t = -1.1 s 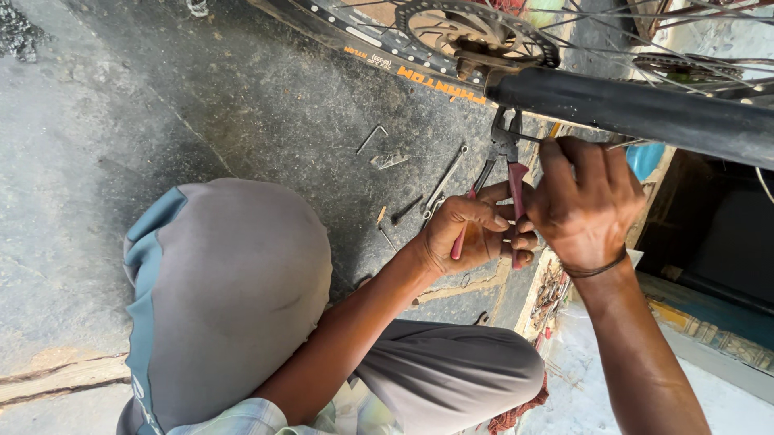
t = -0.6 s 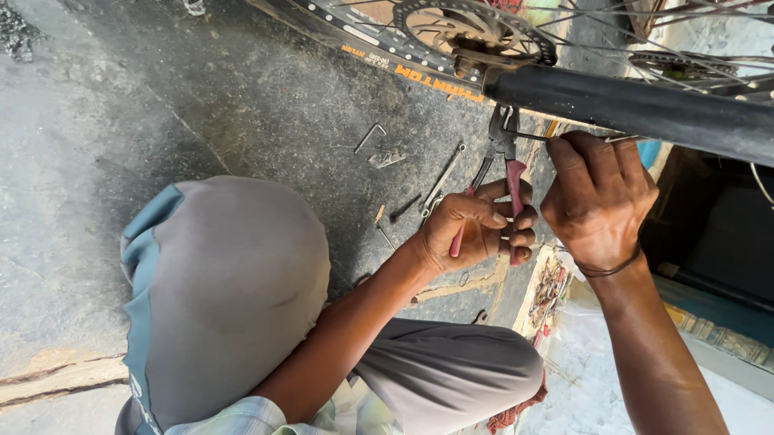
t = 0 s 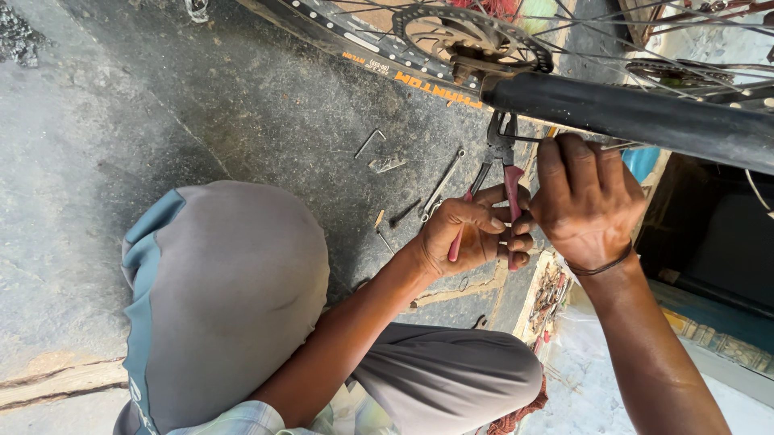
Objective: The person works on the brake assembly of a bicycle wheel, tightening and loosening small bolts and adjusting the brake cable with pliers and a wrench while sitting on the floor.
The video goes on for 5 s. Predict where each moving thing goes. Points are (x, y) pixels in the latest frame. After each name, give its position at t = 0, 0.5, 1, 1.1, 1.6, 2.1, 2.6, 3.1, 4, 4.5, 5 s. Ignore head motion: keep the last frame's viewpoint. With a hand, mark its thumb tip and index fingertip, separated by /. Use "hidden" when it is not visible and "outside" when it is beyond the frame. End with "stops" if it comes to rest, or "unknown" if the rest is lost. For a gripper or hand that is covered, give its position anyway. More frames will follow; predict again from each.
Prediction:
pliers with pink handles: (496, 178) (495, 179) (496, 180) (496, 182) (495, 180) (495, 180) (493, 178) (493, 181) (488, 179) (487, 182) (481, 182)
right hand: (564, 165)/(552, 140) (567, 165)/(557, 143) (564, 171)/(550, 145) (567, 168)/(553, 143) (539, 163)/(545, 135) (562, 164)/(555, 137) (561, 162)/(553, 140) (524, 171)/(546, 141) (520, 159)/(545, 137) (517, 143)/(550, 136) (528, 151)/(524, 133)

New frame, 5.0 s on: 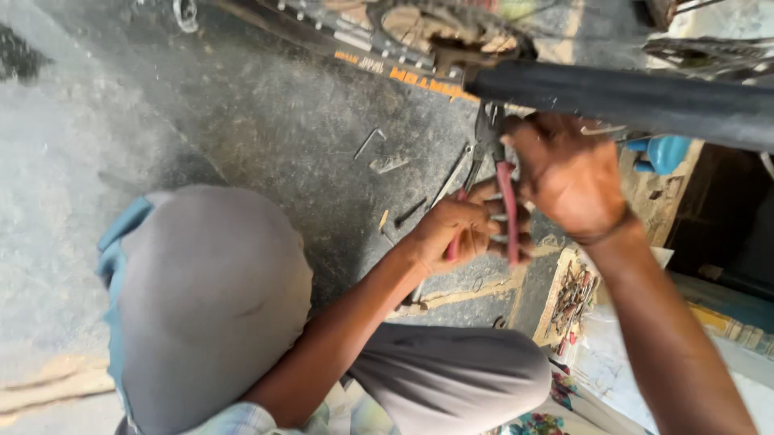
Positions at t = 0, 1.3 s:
pliers with pink handles: (486, 175) (326, 190)
left hand: (490, 227)/(525, 195) (347, 146)/(347, 128)
right hand: (532, 140)/(526, 121) (384, 252)/(381, 244)

